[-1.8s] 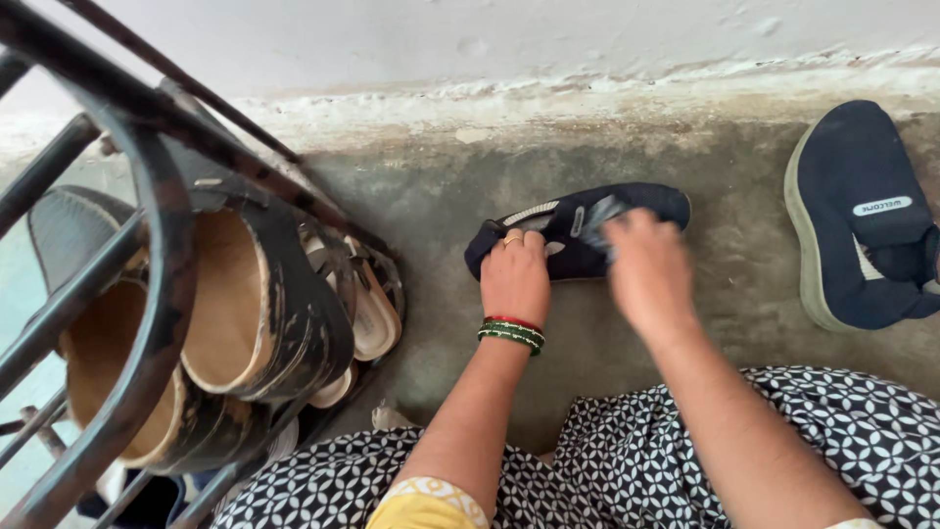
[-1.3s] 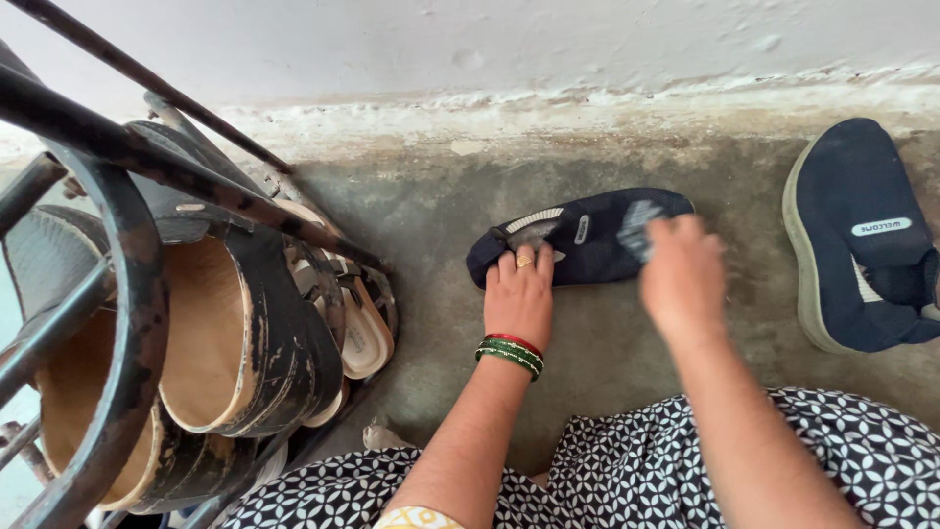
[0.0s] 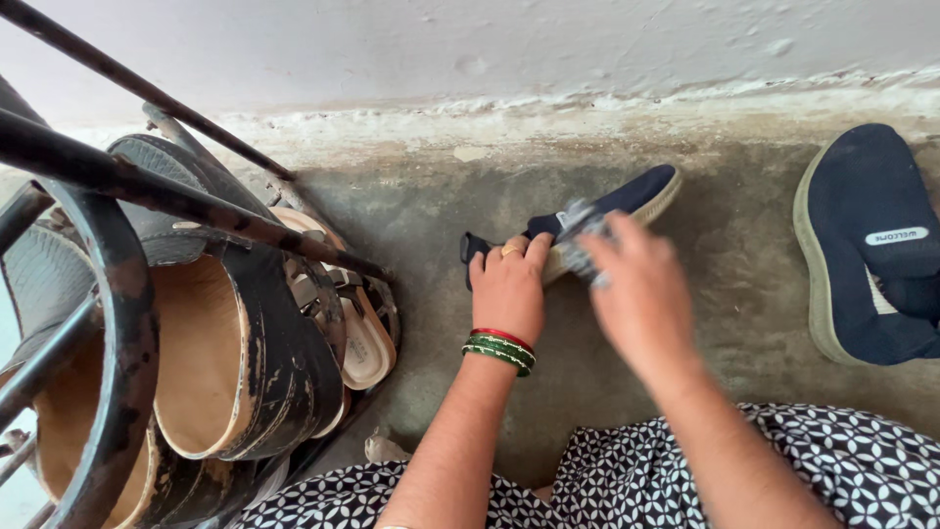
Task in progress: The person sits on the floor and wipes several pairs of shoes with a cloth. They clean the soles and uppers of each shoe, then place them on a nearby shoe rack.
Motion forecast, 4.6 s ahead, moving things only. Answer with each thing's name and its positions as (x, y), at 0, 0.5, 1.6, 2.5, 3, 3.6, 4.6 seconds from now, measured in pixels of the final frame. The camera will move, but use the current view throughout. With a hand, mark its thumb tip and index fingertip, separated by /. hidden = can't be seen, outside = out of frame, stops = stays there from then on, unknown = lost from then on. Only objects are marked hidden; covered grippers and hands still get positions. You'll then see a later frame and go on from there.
navy slip-on shoe: (570, 229) (577, 229) (589, 243) (618, 341) (617, 318) (616, 349) (576, 325)
blue-grey patterned cloth: (580, 240) (547, 245) (646, 267) (631, 314) (598, 314) (640, 294) (612, 301)
left hand: (525, 275)/(543, 238) (523, 279)/(533, 247) (543, 292)/(496, 215) (586, 310)/(601, 271) (555, 283)/(559, 246) (618, 255)/(608, 239) (540, 235)/(529, 233)
right hand: (606, 285)/(591, 238) (572, 304)/(554, 256) (649, 270)/(669, 225) (660, 348)/(650, 310) (637, 373)/(640, 334) (648, 338)/(657, 274) (611, 321)/(619, 263)

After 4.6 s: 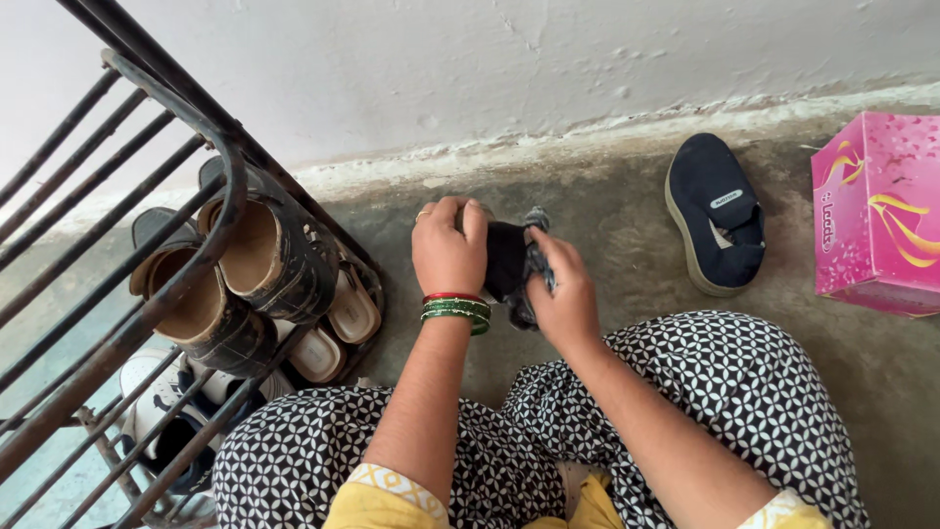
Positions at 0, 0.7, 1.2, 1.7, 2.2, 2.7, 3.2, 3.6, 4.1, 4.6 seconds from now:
navy slip-on shoe: (502, 259) (502, 270) (505, 299) (500, 302) (508, 296) (508, 305) (506, 305) (497, 309) stops
blue-grey patterned cloth: (536, 264) (540, 301) (576, 273) (528, 285) (564, 274) (561, 276) (561, 276) (560, 274) (558, 279) (540, 278)
left hand: (473, 200)/(469, 207) (485, 222)/(458, 220) (423, 271)/(420, 289) (491, 331)/(494, 280) (520, 321)/(521, 309) (496, 315)/(494, 313) (510, 325)/(509, 325) (437, 227)/(434, 230) (393, 252)/(394, 257) (447, 297)/(436, 286)
right hand: (538, 280)/(536, 237) (548, 297)/(543, 258) (585, 274)/(594, 239) (536, 302)/(525, 285) (573, 300)/(567, 266) (574, 301)/(562, 271) (573, 304)/(564, 270) (571, 301)/(560, 272) (567, 307)/(559, 275) (550, 309)/(535, 278)

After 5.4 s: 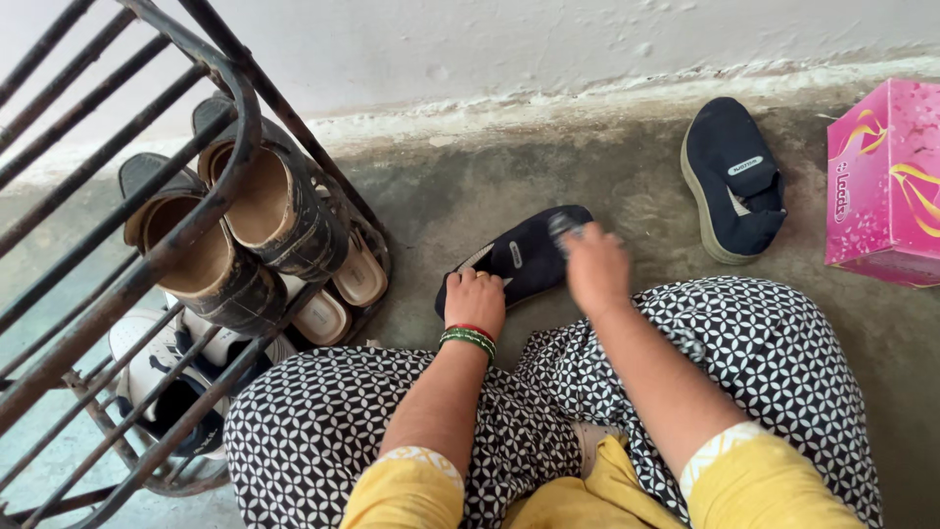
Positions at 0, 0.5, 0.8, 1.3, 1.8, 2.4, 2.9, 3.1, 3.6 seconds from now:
navy slip-on shoe: (515, 260) (519, 258) (524, 244) (532, 239) (534, 241) (542, 256) (549, 253) (552, 246) (546, 265)
blue-grey patterned cloth: (564, 229) (558, 255) (594, 230) (517, 257) (520, 259) (569, 249) (578, 253) (584, 280) (579, 243)
left hand: (498, 291)/(492, 290) (494, 293)/(490, 283) (514, 290)/(517, 275) (492, 274)/(490, 267) (497, 271)/(493, 263) (507, 275)/(471, 281) (518, 289)/(484, 281) (505, 280)/(479, 257) (522, 294)/(489, 243)
right hand: (564, 250)/(565, 242) (575, 272)/(564, 244) (607, 239)/(613, 205) (527, 289)/(506, 268) (536, 292)/(516, 279) (575, 284)/(564, 257) (577, 293)/(565, 268) (597, 256)/(593, 245) (556, 275)/(539, 244)

